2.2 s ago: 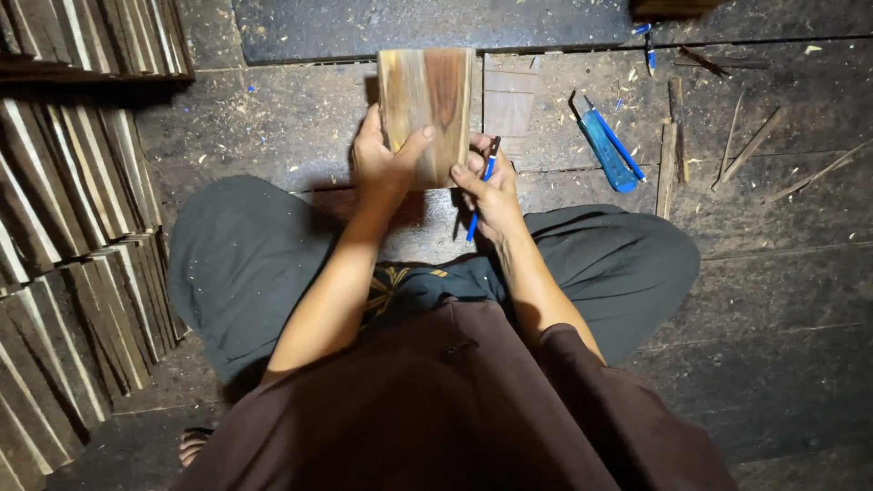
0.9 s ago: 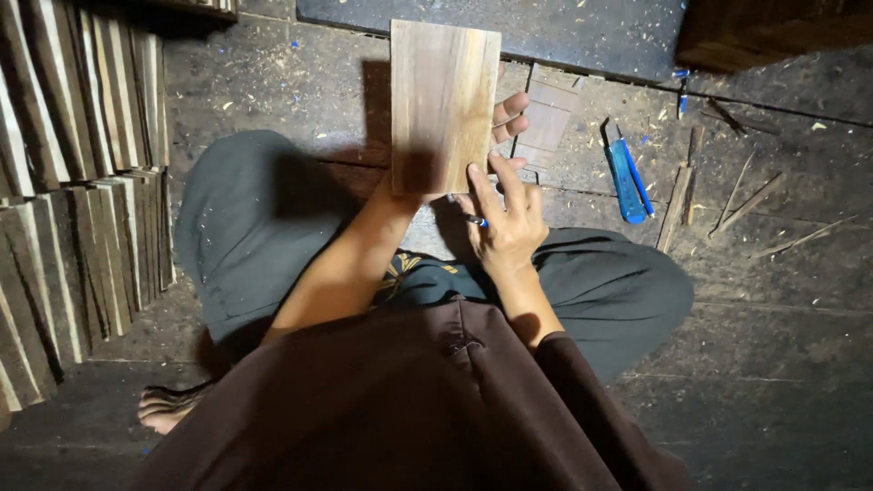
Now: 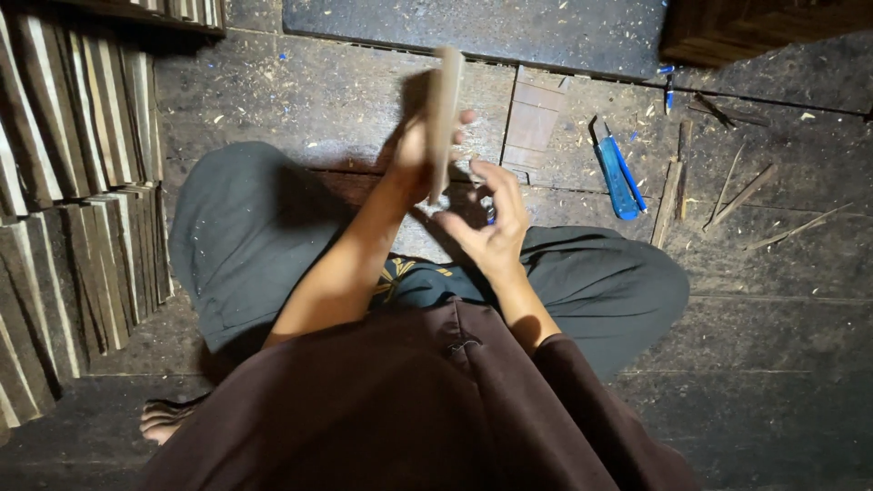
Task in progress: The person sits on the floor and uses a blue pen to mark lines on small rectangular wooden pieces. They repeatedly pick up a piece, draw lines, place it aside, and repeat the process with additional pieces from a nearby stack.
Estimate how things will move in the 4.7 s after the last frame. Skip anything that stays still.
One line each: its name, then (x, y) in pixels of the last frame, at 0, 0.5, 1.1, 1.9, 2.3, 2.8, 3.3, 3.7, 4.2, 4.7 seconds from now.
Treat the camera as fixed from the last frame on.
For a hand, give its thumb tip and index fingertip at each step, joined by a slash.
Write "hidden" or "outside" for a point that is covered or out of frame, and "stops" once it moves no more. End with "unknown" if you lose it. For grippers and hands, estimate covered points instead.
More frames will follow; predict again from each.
thin tapered brown template: (535, 120) (535, 120) (535, 120) (536, 121) (471, 120) (462, 117) stops
blue pen with black end: (488, 213) (505, 179) (489, 178) (539, 165) (488, 175) (491, 179) (488, 175) (569, 182) (536, 156) (518, 119)
left hand: (434, 121)/(468, 106) (419, 120)/(407, 92) (395, 136)/(405, 74) (441, 183)/(437, 114) (426, 151)/(429, 108) (441, 170)/(436, 115) (438, 176)/(428, 99) (438, 155)/(434, 105) (461, 168)/(456, 124) (457, 169)/(453, 121)
right hand: (443, 206)/(473, 170) (466, 177)/(487, 150) (459, 173)/(490, 143) (505, 167)/(546, 150) (449, 174)/(491, 149) (464, 175)/(483, 157) (462, 166)/(482, 149) (566, 161)/(542, 161) (528, 146)/(533, 138) (510, 107)/(514, 97)

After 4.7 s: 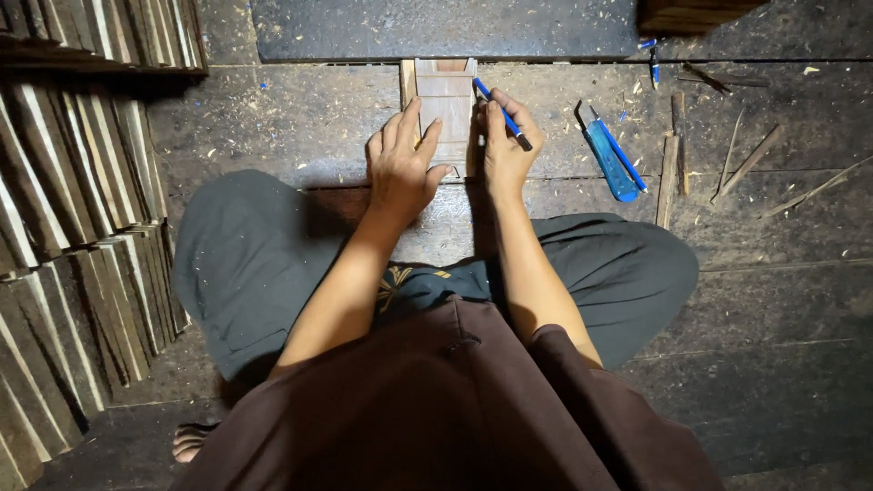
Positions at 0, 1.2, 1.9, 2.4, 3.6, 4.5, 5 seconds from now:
blue pen with black end: (502, 115) (504, 93) (510, 82) (506, 151) (507, 206) (418, 111) (426, 175)
left hand: (449, 171)/(438, 125) (444, 164)/(436, 122) (453, 154)/(438, 121) (446, 164)/(437, 124) (449, 168)/(439, 123) (449, 99)/outside (457, 93)/outside
right hand: (492, 103)/(496, 93) (494, 84)/(490, 84) (499, 72)/(494, 76) (491, 138)/(493, 154) (491, 195)/(487, 212) (419, 141)/(412, 125) (430, 196)/(420, 166)

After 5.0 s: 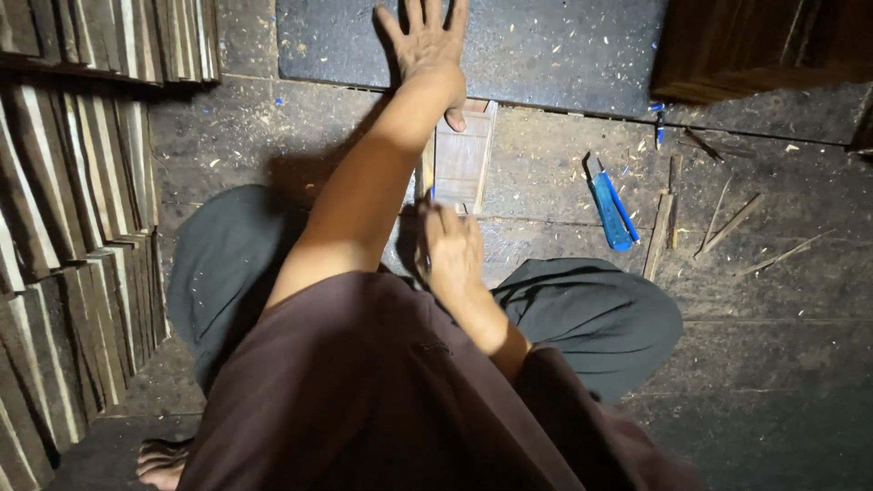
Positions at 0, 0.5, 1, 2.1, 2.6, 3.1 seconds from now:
blue pen with black end: (430, 207) (431, 168) hidden (495, 131) (484, 102) (505, 66)
left hand: (468, 127)/outside (460, 124)/outside (438, 105)/outside (448, 191)/(451, 147) (447, 182)/(452, 145) (444, 157)/(448, 133)
right hand: (432, 228)/(426, 198) (432, 197)/(430, 169) (438, 174)/(429, 141) (477, 118)/(485, 113) (462, 96)/(469, 101) (498, 87)/(489, 86)

